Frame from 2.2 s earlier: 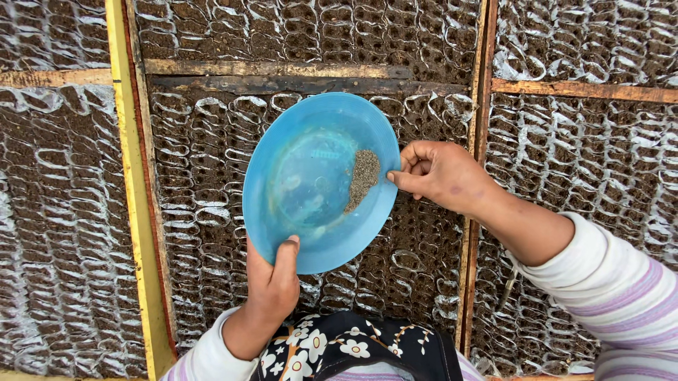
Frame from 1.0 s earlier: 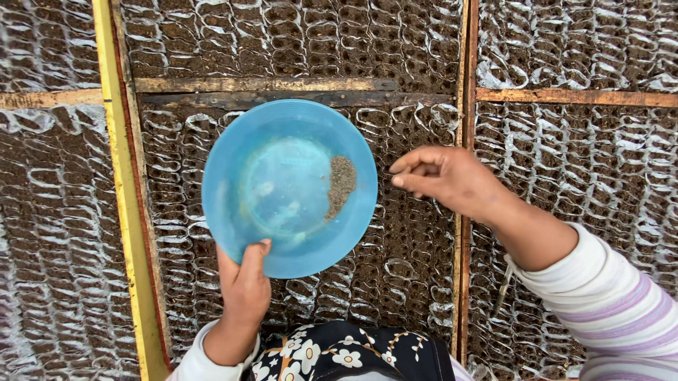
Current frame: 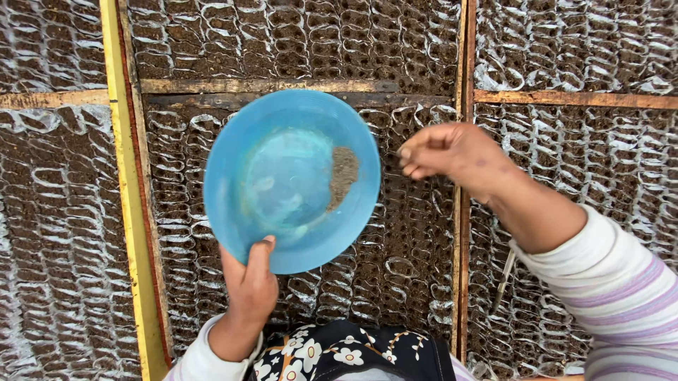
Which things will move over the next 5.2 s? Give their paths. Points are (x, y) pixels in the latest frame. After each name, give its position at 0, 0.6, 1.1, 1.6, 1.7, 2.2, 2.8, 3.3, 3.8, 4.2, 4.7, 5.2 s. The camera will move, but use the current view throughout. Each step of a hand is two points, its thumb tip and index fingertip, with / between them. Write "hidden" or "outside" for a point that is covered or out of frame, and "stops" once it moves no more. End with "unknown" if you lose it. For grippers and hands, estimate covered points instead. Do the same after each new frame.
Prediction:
blue plastic bowl with seeds: (292, 181) (267, 184) (282, 185) (306, 187) (308, 188) (282, 181) (267, 181) (296, 184) (305, 186) (307, 188) (277, 170) (276, 176)
left hand: (270, 238)/(235, 196) (248, 244)/(251, 242) (261, 237)/(249, 213) (279, 240)/(257, 203) (281, 242)/(263, 207) (260, 234)/(233, 195) (243, 237)/(226, 213) (270, 236)/(247, 195) (277, 240)/(263, 205) (278, 241)/(262, 204) (254, 226)/(229, 194) (254, 230)/(241, 206)
right hand: (410, 158)/(402, 153) (409, 160)/(406, 153) (407, 161)/(398, 156) (375, 190)/(384, 186) (374, 188)/(388, 187) (425, 138)/(419, 134) (409, 145)/(407, 140) (388, 174)/(383, 161) (371, 197)/(375, 179) (378, 181)/(380, 172) (428, 130)/(424, 129) (414, 137)/(408, 131)

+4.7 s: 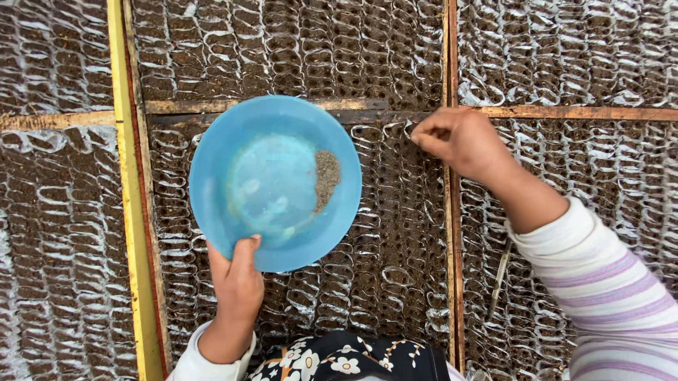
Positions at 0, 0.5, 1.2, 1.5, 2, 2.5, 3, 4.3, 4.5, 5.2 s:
blue plastic bowl with seeds: (275, 183) (275, 190) (304, 194) (306, 195) (275, 187) (265, 189) (255, 191) (218, 257) (224, 241) (227, 210)
left hand: (254, 238)/(229, 208) (254, 242)/(241, 219) (278, 245)/(263, 212) (279, 247)/(262, 212) (255, 240)/(232, 209) (244, 241)/(225, 215) (232, 246)/(207, 220) (184, 312)/(160, 299) (179, 293)/(165, 272) (181, 254)/(169, 229)
right hand: (417, 142)/(414, 141) (405, 149)/(399, 144) (363, 193)/(373, 184) (362, 184)/(372, 177) (413, 129)/(409, 128) (403, 135)/(402, 129) (423, 117)/(427, 117) (497, 379)/(511, 328) (488, 369)/(497, 323) (496, 362)/(503, 322)

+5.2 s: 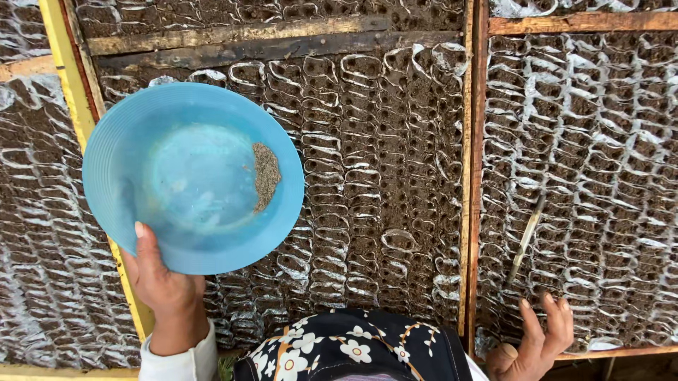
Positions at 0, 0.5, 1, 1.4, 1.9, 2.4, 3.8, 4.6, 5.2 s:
blue plastic bowl with seeds: (194, 178) (212, 232) (219, 262) (259, 280) (279, 304) (267, 288) (294, 218) (208, 177) (204, 178)
left hand: (139, 232)/(126, 203) (154, 288)/(142, 261) (168, 326)/(154, 293) (210, 340)/(199, 300) (234, 349)/(214, 303) (217, 321)/(209, 268) (244, 252)/(241, 220) (190, 237)/(180, 235) (169, 235)/(145, 212)
right hand: (508, 350)/(523, 302) (525, 357)/(537, 305) (511, 355)/(517, 308) (526, 345)/(523, 327) (437, 298)/(440, 287) (348, 271)/(345, 260) (339, 245)/(327, 234) (392, 209)/(391, 198) (389, 194)/(386, 193)

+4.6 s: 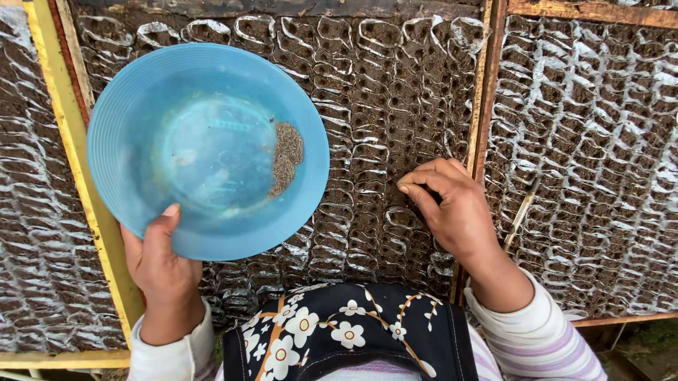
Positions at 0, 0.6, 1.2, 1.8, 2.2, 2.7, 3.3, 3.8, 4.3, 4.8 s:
blue plastic bowl with seeds: (209, 151) (206, 153) (205, 155) (206, 154) (207, 156) (211, 159) (290, 184) (283, 202) (278, 208) (227, 170)
left hand: (189, 216)/(179, 213) (168, 213)/(141, 186) (166, 219)/(140, 197) (163, 219)/(138, 195) (164, 222)/(140, 196) (171, 226)/(149, 194) (226, 235)/(218, 195) (234, 237)/(235, 208) (229, 243)/(220, 207) (199, 229)/(190, 224)
right hand: (401, 193)/(401, 182) (401, 178)/(397, 177) (399, 177)/(397, 177) (397, 170)/(395, 170) (399, 168)/(396, 168) (400, 161)/(397, 160) (360, 189)/(352, 173) (331, 203)/(333, 193) (334, 216)/(325, 202) (414, 152)/(412, 143)

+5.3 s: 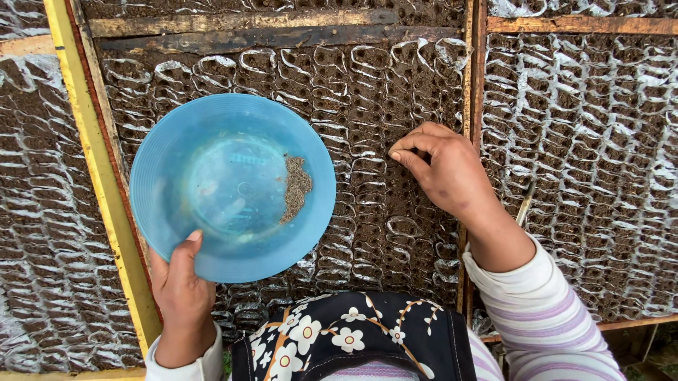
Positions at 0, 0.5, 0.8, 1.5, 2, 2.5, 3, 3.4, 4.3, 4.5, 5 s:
blue plastic bowl with seeds: (232, 187) (231, 187) (230, 188) (230, 189) (229, 188) (230, 189) (230, 190) (229, 189) (239, 190) (257, 192) (280, 198)
left hand: (210, 245)/(200, 239) (205, 245)/(201, 241) (205, 245)/(200, 243) (206, 246)/(199, 242) (203, 246)/(199, 243) (194, 242)/(187, 227) (201, 249)/(200, 244) (201, 246)/(198, 242) (209, 249)/(211, 241) (221, 246)/(225, 236) (240, 238)/(236, 206)
right hand: (392, 157)/(392, 150) (398, 155)/(397, 150) (394, 153)/(396, 148) (394, 143)/(395, 138) (394, 141)/(396, 136) (390, 133)/(393, 127) (398, 118)/(399, 115) (394, 115)/(395, 110) (397, 101)/(397, 96) (364, 152)/(361, 151) (327, 189)/(336, 188)

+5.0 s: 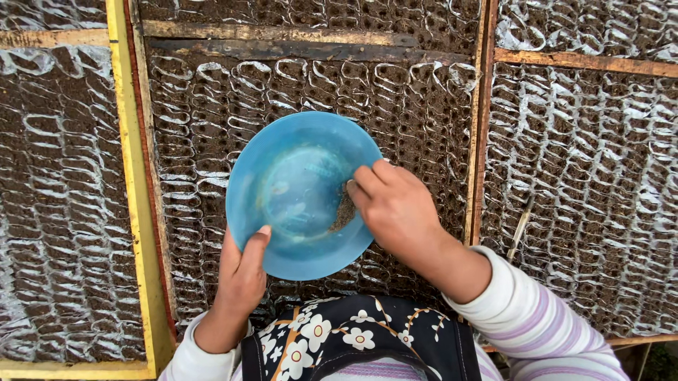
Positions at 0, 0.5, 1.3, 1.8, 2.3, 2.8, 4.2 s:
blue plastic bowl with seeds: (305, 196) (308, 193) (291, 186) (301, 185) (307, 188) (303, 189) (260, 172)
left hand: (266, 229)/(263, 200) (266, 225)/(265, 204) (250, 223)/(245, 203) (258, 220)/(253, 189) (260, 223)/(268, 199) (258, 222)/(268, 198) (224, 212)/(218, 197)
right hand: (352, 188)/(359, 189) (362, 189)/(359, 186) (416, 105)/(416, 100) (415, 122)/(405, 121) (375, 170)/(371, 175) (354, 186)/(351, 184) (436, 89)/(430, 90)

